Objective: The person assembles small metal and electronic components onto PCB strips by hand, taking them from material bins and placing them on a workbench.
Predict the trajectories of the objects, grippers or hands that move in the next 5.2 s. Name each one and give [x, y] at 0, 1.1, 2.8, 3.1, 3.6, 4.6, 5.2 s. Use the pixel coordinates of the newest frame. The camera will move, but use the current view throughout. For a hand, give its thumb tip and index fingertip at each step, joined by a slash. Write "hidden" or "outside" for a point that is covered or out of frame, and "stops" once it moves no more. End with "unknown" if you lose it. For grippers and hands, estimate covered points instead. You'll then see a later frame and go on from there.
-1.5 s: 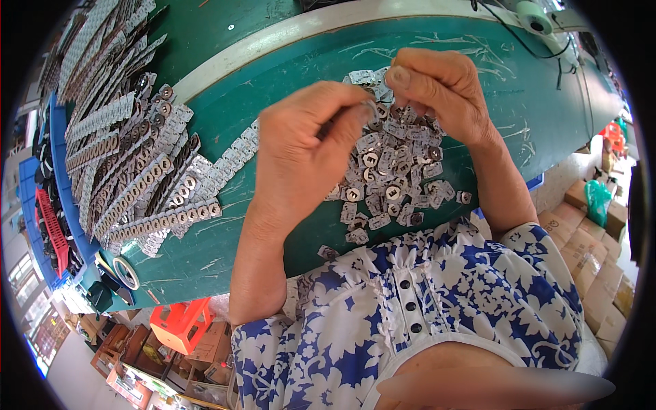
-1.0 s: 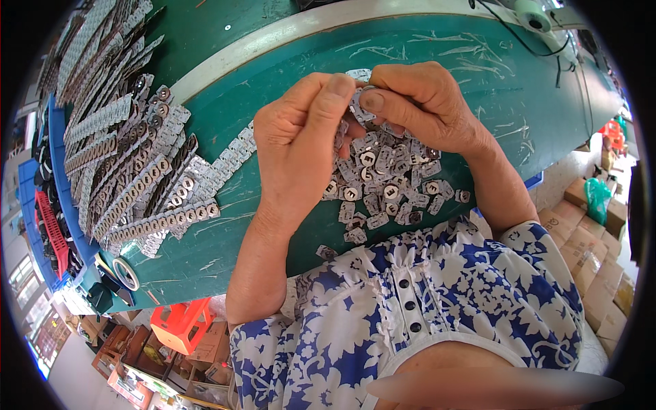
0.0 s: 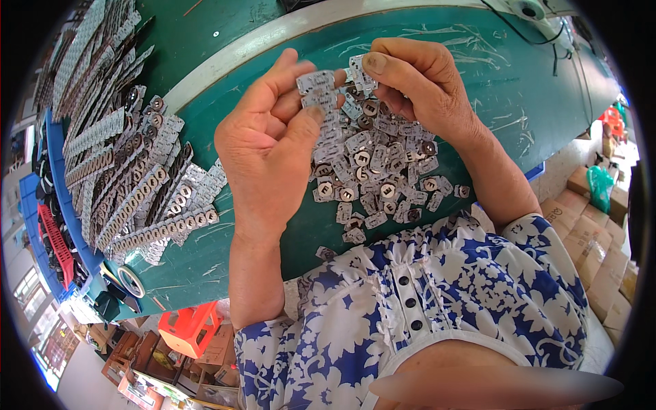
silver PCB strip: [323, 115] [338, 88] [331, 78] [339, 85] [352, 93] [356, 103] [336, 75]
left hand: [315, 107]/[303, 59] [328, 98]/[330, 81] [323, 94]/[324, 76] [328, 100]/[332, 82] [345, 103]/[347, 96] [349, 104]/[347, 110] [327, 88]/[329, 74]
right hand: [370, 60]/[377, 92] [361, 64]/[375, 99] [360, 62]/[368, 94] [365, 60]/[370, 91] [368, 79]/[392, 97] [370, 89]/[396, 108] [366, 57]/[381, 92]

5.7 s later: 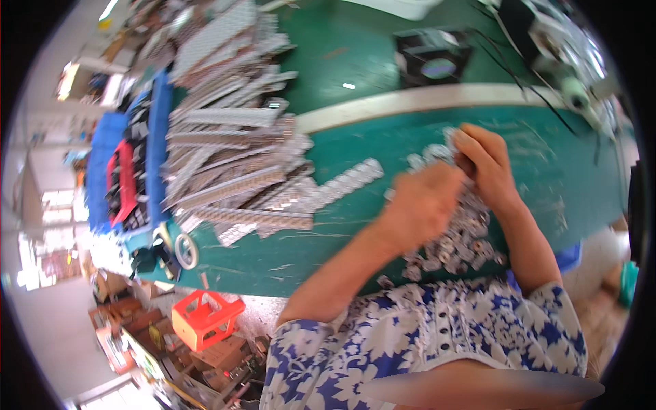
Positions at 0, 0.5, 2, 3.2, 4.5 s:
silver PCB strip: [457, 167] [452, 166] [436, 156] [437, 168] [421, 150]
left hand: [446, 180]/[453, 172] [442, 170]/[444, 163] [432, 160]/[431, 154] [442, 173]/[440, 168] [423, 154]/[423, 148]
right hand: [457, 137]/[462, 161] [462, 144]/[472, 169] [459, 139]/[460, 167] [449, 166]/[456, 178] [445, 158]/[453, 178]

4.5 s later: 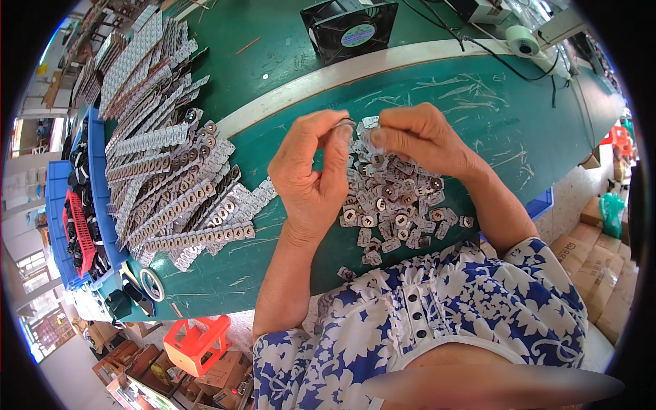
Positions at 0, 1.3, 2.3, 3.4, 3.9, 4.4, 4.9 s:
silver PCB strip: [345, 126] [392, 146] hidden hidden hidden hidden hidden
silver PCB strip: [254, 201] [254, 201] [365, 169] [358, 133] [367, 129] [360, 143] [368, 158]
left hand: [348, 130]/[347, 123] [387, 163]/[367, 155] [352, 180]/[352, 163] [356, 145]/[355, 128] [358, 145]/[357, 129] [350, 161]/[359, 143] [354, 170]/[355, 161]
right hand: [377, 129]/[392, 148] [397, 103]/[406, 132] [387, 156]/[401, 159] [386, 114]/[400, 143] [383, 116]/[393, 144] [381, 139]/[394, 147] [375, 164]/[391, 156]

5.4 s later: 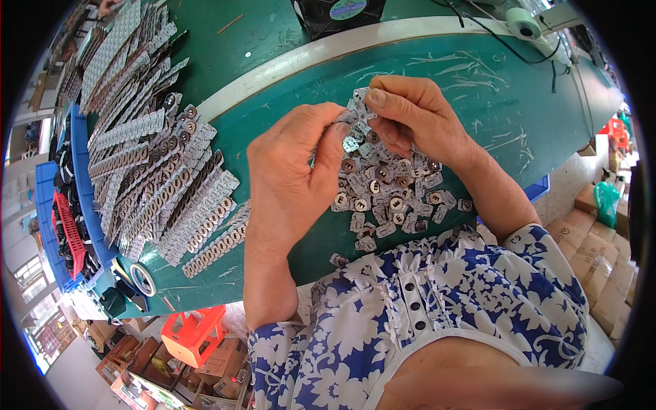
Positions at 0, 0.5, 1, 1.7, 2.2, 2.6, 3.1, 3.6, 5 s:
silver PCB strip: [346, 119] [357, 110] [367, 119] [366, 151] [354, 118] [342, 106] [358, 108] [371, 112] [361, 108]
left hand: [342, 129]/[342, 122] [345, 126]/[347, 110] [357, 138]/[361, 123] [360, 145]/[357, 148] [352, 129]/[352, 125] [341, 120]/[341, 102] [350, 131]/[350, 108] [356, 138]/[360, 122] [349, 129]/[350, 101]
right hand: [371, 98]/[385, 130] [371, 98]/[386, 128] [378, 117]/[393, 126] [383, 127]/[400, 146] [380, 97]/[397, 131] [371, 112]/[387, 135] [374, 99]/[383, 127] [380, 113]/[399, 124] [372, 103]/[384, 127]

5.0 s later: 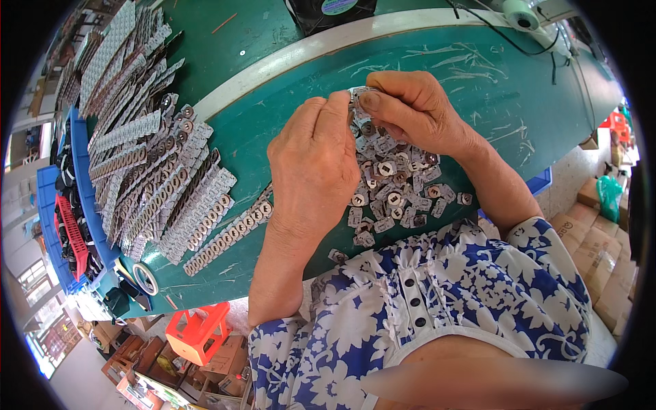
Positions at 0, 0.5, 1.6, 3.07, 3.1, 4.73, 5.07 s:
silver PCB strip: [354, 102] [364, 109] [383, 183] [367, 168] stops
left hand: [343, 125]/[342, 96] [357, 118]/[361, 101] [377, 193]/[380, 174] [360, 186]/[363, 162] [360, 186]/[363, 161] [363, 181]/[370, 161] [360, 182]/[365, 166]
right hand: [364, 98]/[378, 121] [369, 72]/[381, 103] [404, 179]/[419, 172] [386, 164]/[402, 176] [386, 164]/[401, 177] [387, 167]/[405, 171] [386, 151]/[399, 164]

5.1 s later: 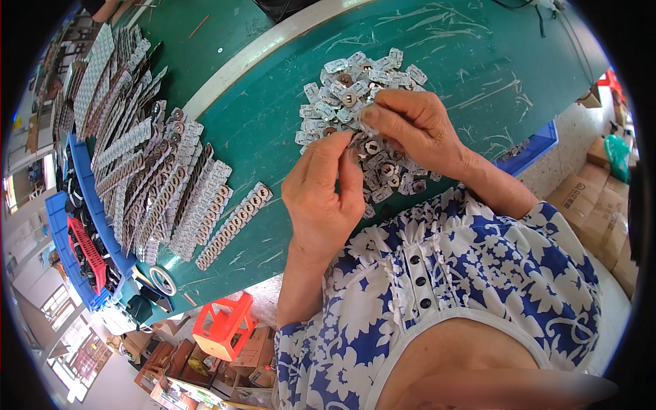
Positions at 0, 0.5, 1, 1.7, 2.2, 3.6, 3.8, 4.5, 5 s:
silver PCB strip: [354, 135] [364, 133] [368, 149] [360, 127] [335, 121] [347, 121] [356, 122] [359, 134] [348, 158]
left hand: [346, 152]/[346, 135] [353, 146]/[354, 129] [369, 155]/[367, 152] [351, 140]/[354, 123] [340, 132]/[339, 119] [344, 135]/[341, 118] [343, 134]/[346, 121] [356, 145]/[354, 137] [344, 134]/[352, 141]
right hand: [368, 118]/[385, 130] [376, 127]/[397, 121] [379, 146]/[402, 137] [372, 122]/[399, 130] [370, 120]/[393, 124] [366, 116]/[395, 130] [366, 112]/[390, 125] [371, 134]/[390, 132] [371, 110]/[383, 148]

